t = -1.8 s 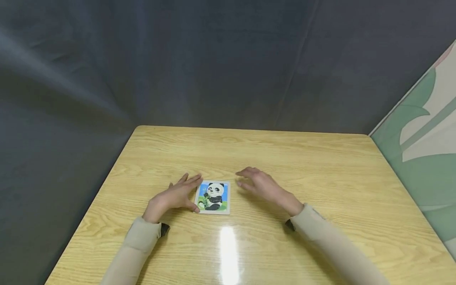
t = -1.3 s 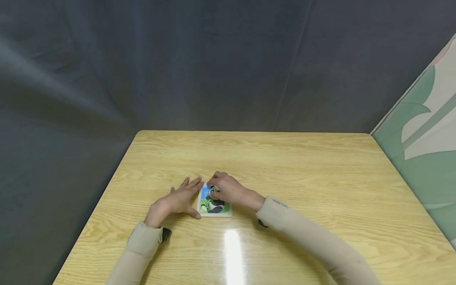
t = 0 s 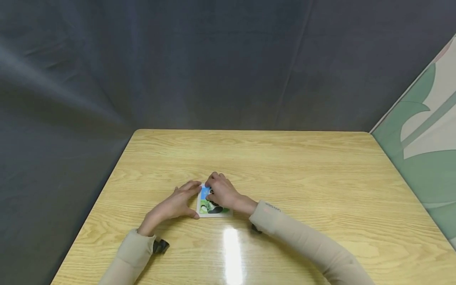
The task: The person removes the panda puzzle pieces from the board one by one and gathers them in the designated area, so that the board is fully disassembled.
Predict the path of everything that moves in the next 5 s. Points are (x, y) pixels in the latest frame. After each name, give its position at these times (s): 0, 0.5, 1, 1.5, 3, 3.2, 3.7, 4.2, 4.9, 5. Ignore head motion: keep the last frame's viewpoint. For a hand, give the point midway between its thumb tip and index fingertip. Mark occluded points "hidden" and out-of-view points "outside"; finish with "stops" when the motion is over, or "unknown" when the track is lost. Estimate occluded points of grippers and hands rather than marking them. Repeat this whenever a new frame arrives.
blue sky corner puzzle piece: (205, 191) (206, 190) (206, 190) (222, 174) (242, 178) stops
right hand: (211, 193) (210, 192) (211, 190) (227, 176) (249, 179) (246, 175) (224, 192) stops

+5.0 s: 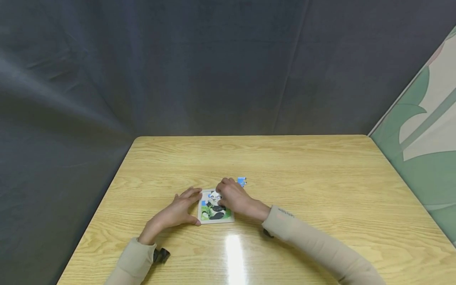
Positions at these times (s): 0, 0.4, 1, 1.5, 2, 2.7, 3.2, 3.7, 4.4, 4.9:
panda eyes puzzle piece: (215, 195) (214, 195) (214, 194) (214, 190) (246, 168) (267, 176) (270, 179) (270, 181) (268, 180) hidden
right hand: (222, 198) (222, 197) (221, 197) (222, 191) (254, 171) (276, 180) (279, 183) (280, 183) (277, 183) (256, 185)

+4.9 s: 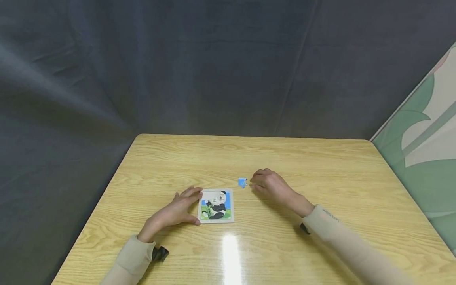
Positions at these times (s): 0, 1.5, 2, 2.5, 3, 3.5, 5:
panda ear and sky corner puzzle piece: (227, 196) (227, 196) (227, 195) (228, 192) (253, 177) (280, 177) (301, 183)
right hand: (257, 186) (230, 199) (230, 198) (235, 191) (259, 179) (286, 178) (307, 184)

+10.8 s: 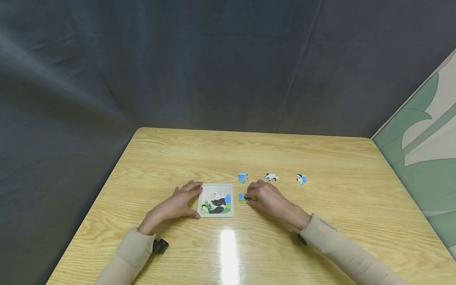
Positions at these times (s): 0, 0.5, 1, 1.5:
right hand: (252, 201) (252, 202) (251, 198) (227, 199)

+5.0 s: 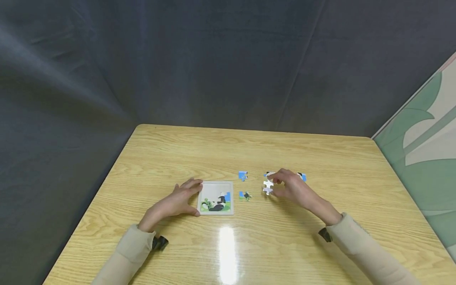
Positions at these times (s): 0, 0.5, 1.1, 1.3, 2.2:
panda chest puzzle piece: (268, 188) (275, 195) stops
right hand: (276, 185) (281, 195) (281, 195) (281, 196) (237, 195)

